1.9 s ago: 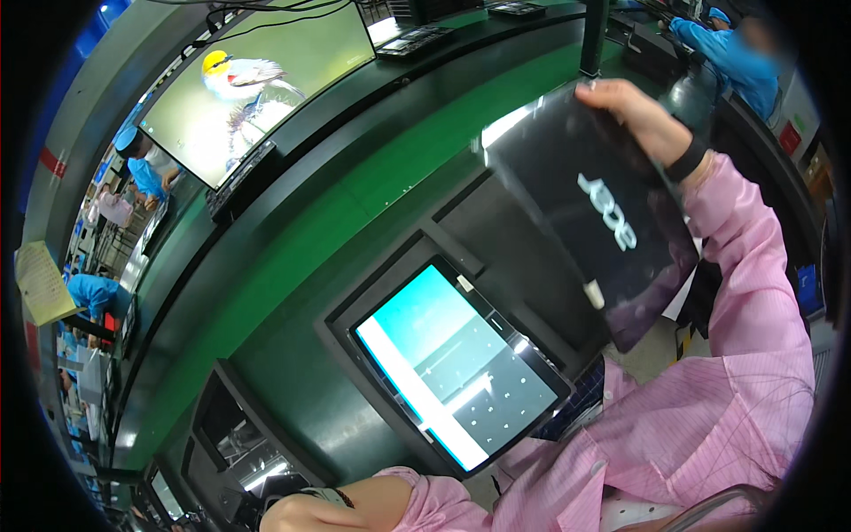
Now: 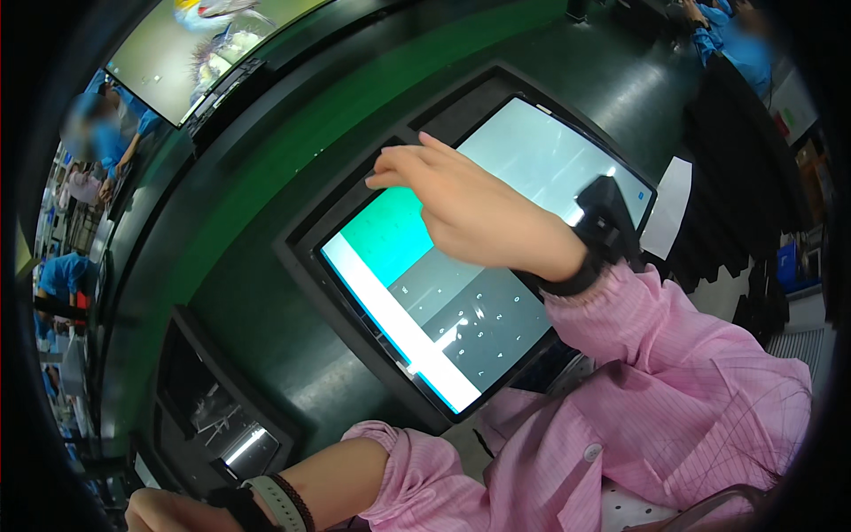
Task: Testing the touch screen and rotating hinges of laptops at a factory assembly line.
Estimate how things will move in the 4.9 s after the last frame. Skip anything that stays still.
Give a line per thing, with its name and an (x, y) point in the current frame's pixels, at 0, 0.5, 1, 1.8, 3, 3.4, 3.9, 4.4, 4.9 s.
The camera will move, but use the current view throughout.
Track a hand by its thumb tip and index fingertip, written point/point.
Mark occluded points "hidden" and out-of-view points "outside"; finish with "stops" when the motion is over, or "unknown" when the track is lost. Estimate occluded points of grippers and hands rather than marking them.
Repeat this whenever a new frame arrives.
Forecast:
right hand: (442, 205)/(399, 179) (438, 205)/(397, 189) (430, 213)/(386, 202) (414, 237)/(368, 212) (416, 230)/(393, 210) (433, 207)/(400, 191) (483, 313)/(446, 314) (519, 384)/(486, 392) (429, 238)/(407, 218)

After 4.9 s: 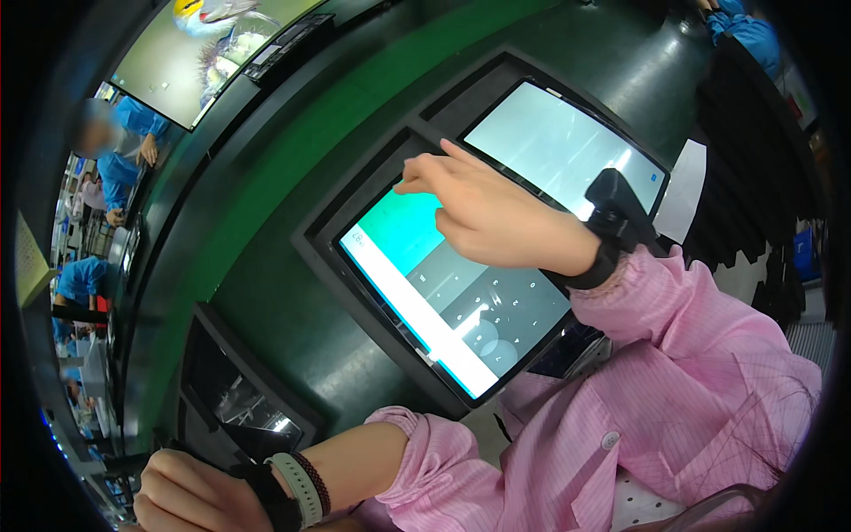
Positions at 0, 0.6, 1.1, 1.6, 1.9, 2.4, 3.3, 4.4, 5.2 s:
right hand: (449, 213)/(428, 195) (439, 203)/(421, 192) (459, 200)/(426, 183) (458, 232)/(417, 235) (470, 266)/(435, 268) (491, 275)/(456, 275) (468, 201)/(433, 180) (446, 186)/(425, 176) (540, 342)/(515, 350)

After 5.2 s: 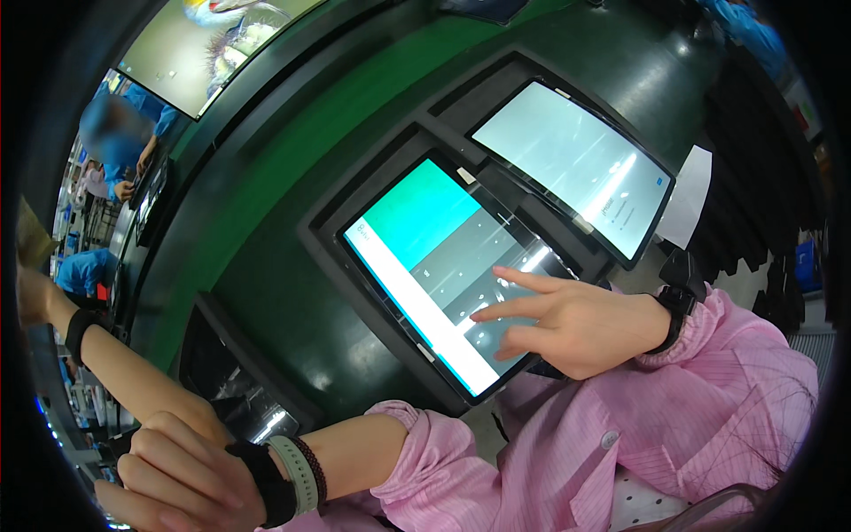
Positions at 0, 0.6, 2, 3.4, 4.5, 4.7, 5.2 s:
left hand: (131, 524)/(187, 527) (135, 521)/(183, 510) (125, 505)/(185, 510) (116, 487)/(176, 492) (118, 476)/(175, 482) unknown
right hand: (542, 339)/(518, 346) (450, 186)/(413, 176) (453, 187)/(419, 182) (453, 192)/(430, 171) (472, 267)/(449, 260) (474, 272)/(446, 265) (474, 255)/(428, 246)

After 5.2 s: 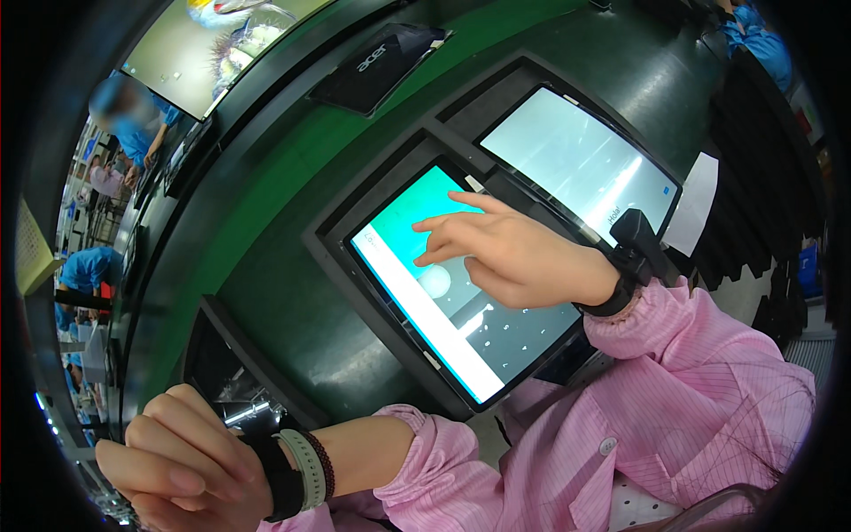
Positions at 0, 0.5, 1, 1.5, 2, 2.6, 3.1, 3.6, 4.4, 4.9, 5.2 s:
left hand: (133, 491)/(192, 489) (125, 480)/(188, 484) (125, 475)/(187, 476) (130, 472)/(188, 471) (143, 469)/(207, 443) (135, 486)/(188, 447) (121, 457)/(181, 457) (132, 462)/(193, 460) (137, 458)/(198, 447) (137, 451)/(199, 425) (276, 463)/(305, 418)
right hand: (482, 264)/(437, 254) (462, 194)/(443, 178) (447, 202)/(427, 192) (462, 187)/(431, 148) (611, 188)/(594, 142) (463, 226)/(421, 227) (479, 276)/(444, 276) (457, 202)/(428, 186) (451, 209)/(421, 196) (620, 187)/(593, 135) (651, 140)/(645, 121)

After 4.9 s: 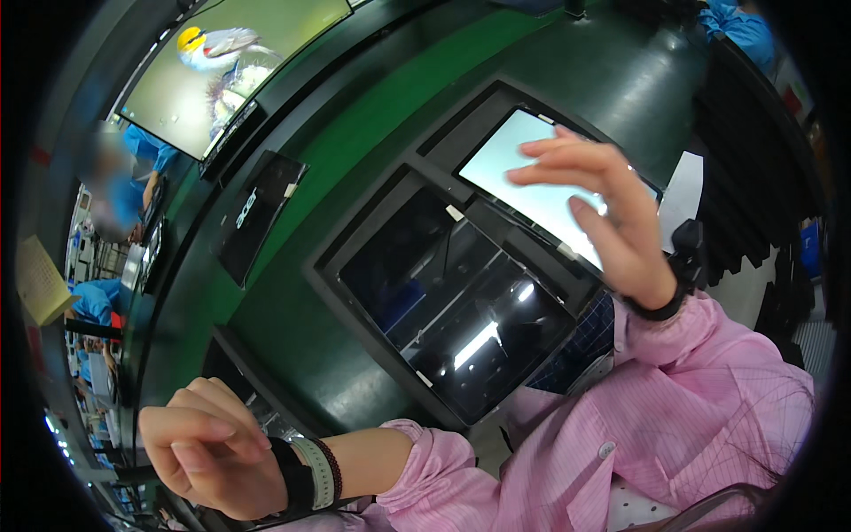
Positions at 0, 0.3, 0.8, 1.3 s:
left hand: (167, 453)/(217, 435) (273, 453)/(299, 427) (590, 427)/(596, 402) (584, 355)/(586, 335)
right hand: (585, 209)/(550, 163) (629, 149)/(622, 130) (634, 208)/(619, 180) (487, 200)/(465, 188)

